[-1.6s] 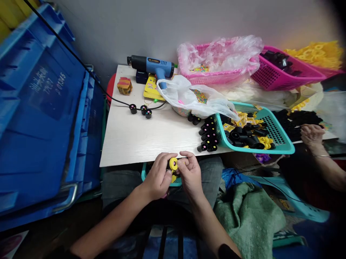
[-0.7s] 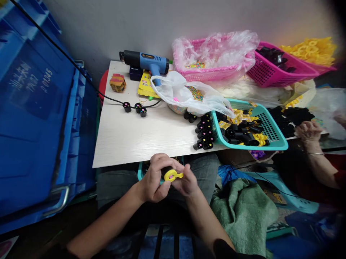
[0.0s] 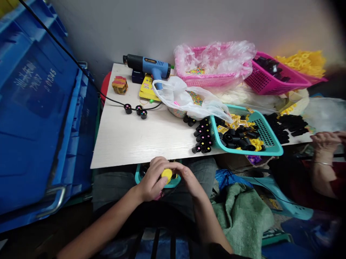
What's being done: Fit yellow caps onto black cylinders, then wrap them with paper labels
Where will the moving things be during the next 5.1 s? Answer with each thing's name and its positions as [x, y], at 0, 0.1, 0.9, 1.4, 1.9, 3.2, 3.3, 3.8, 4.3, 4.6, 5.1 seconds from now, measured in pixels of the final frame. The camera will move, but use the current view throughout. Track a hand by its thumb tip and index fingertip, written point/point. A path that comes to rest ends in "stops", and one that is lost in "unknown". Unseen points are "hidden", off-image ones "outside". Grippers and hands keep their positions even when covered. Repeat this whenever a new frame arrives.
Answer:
black cylinder: [171, 175] [160, 178] hidden hidden hidden hidden hidden hidden hidden hidden hidden
black cylinder: [128, 109] [128, 109] [128, 109] [128, 109] [121, 107] [159, 174] [161, 175] [162, 181] [160, 179] [161, 176] [161, 169]
yellow cap: hidden hidden hidden [260, 113] [202, 164] [163, 175] [164, 176] [167, 184] [164, 183] [162, 178] [157, 163]
left hand: [166, 179]/[175, 168] [165, 177]/[171, 180] [160, 175]/[164, 165] [156, 175]/[158, 174] [126, 111]/[126, 106] [163, 178]/[171, 166] [164, 179]/[173, 166] [166, 190]/[171, 167] [165, 188]/[169, 174] [158, 186]/[160, 165] [153, 162]/[159, 153]
right hand: [181, 169]/[165, 170] [193, 163]/[185, 161] unknown

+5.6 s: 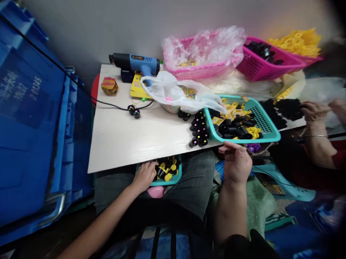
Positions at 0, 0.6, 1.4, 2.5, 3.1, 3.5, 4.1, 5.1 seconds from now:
black cylinder: [137, 114] [137, 114] [134, 114] [155, 168] [153, 174] [153, 178] [158, 172] hidden
yellow cap: hidden hidden [238, 96] [157, 167] [156, 173] [157, 180] [162, 175] hidden
left hand: [153, 172]/[158, 167] [146, 146]/[145, 152] [138, 116]/[133, 113] [158, 172]/[161, 160] [158, 177]/[163, 168] [158, 187]/[158, 171] [161, 183]/[156, 163] [163, 172]/[166, 164]
right hand: [240, 148]/[225, 144] [219, 102]/[223, 105] [238, 88]/[240, 94] [156, 154]/[166, 148] [158, 159]/[162, 148] [159, 182]/[151, 168] [173, 176]/[157, 167] [193, 154]/[188, 153]

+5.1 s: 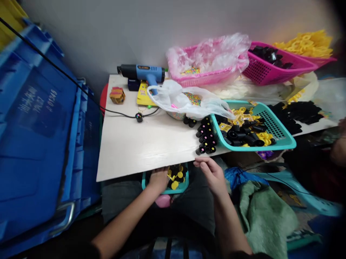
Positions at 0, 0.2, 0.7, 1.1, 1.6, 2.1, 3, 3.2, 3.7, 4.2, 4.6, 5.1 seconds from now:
black cylinder: [139, 117] [139, 117] [139, 117] [139, 117] [140, 117] [149, 136] [174, 176] [172, 177] [171, 180] [175, 185] [174, 182] hidden
yellow cap: hidden hidden hidden hidden hidden [247, 108] [190, 172] [180, 174] [173, 178] [179, 188] [180, 185] [164, 184]
left hand: [170, 178]/[173, 170] [168, 169]/[171, 168] [140, 110]/[142, 111] [137, 107]/[138, 107] [139, 116]/[139, 111] [151, 139]/[152, 132] [175, 182]/[179, 165] [174, 184]/[179, 169] [174, 183]/[179, 169] [180, 195]/[186, 178] [178, 192]/[176, 168] [165, 184]/[170, 184]
right hand: [202, 162]/[197, 160] [219, 157]/[215, 155] [214, 155]/[210, 155] [213, 152]/[208, 152] [229, 148]/[225, 148] [247, 112]/[241, 110] [196, 166]/[188, 163] [183, 170]/[178, 158] [177, 176]/[178, 160] [184, 185]/[172, 178] [186, 181]/[168, 173] [188, 170]/[185, 167]

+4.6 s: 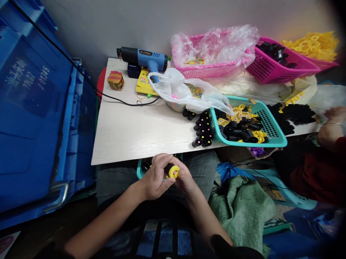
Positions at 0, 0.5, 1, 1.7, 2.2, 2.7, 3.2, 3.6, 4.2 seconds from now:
yellow cap: [174, 172] [158, 172] hidden hidden hidden hidden hidden hidden hidden
teal basket of capped cylinders: [159, 167] [159, 167] [162, 164] [184, 173] [204, 192] outside [117, 156] [129, 132] [136, 111]
left hand: [172, 179]/[171, 155] [160, 173]/[164, 173] [147, 160]/[145, 156] [159, 160]/[160, 161] [173, 172]/[173, 171] [206, 211]/[209, 202] [88, 108]/[94, 112] [114, 100]/[113, 102] [145, 66]/[141, 65]
right hand: [180, 169]/[164, 161] [183, 161]/[180, 158] [177, 150]/[179, 148] [207, 158]/[206, 157] [234, 182]/[228, 176] outside [169, 188]/[170, 163] [164, 182]/[154, 174] [192, 90]/[189, 94]

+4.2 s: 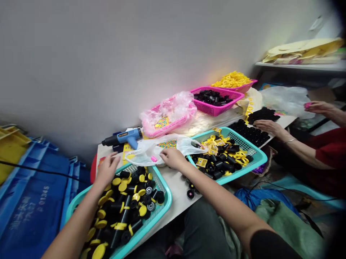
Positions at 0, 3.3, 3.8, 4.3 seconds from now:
white plastic bag of beads: [162, 148] [159, 151] [156, 153] [156, 153]
small pink scoop: [154, 159] hidden [178, 151] [197, 196]
left hand: [121, 158]/[119, 155] [158, 160]/[160, 160] [192, 218]/[190, 203] [191, 202]/[190, 196]
right hand: [161, 157]/[162, 158] [164, 146]/[163, 144] [178, 156]/[178, 154] [200, 199]/[196, 197]

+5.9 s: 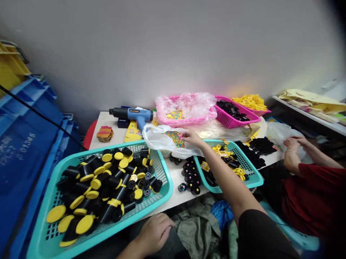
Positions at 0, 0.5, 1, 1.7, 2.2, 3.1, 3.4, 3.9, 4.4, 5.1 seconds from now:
small pink scoop: [181, 135] [186, 166] [183, 161] [191, 138] [187, 145] [180, 156] [176, 157] [185, 148] [183, 141] [181, 132]
left hand: [167, 227]/[174, 227] [167, 229]/[173, 231] [167, 230]/[173, 231] [176, 214]/[183, 210] [167, 150]/[171, 150] [171, 134]/[169, 131] [167, 134]/[171, 133] [164, 138]/[171, 136] [165, 154]/[170, 152] [202, 222]/[205, 219]
right hand: [180, 139]/[180, 139] [186, 169]/[186, 167] [184, 160]/[185, 161] [189, 142]/[191, 141] [173, 138]/[173, 137] [180, 159]/[180, 158] [178, 157]/[177, 157] [185, 150]/[185, 148] [174, 133]/[175, 129] [180, 137]/[179, 136]

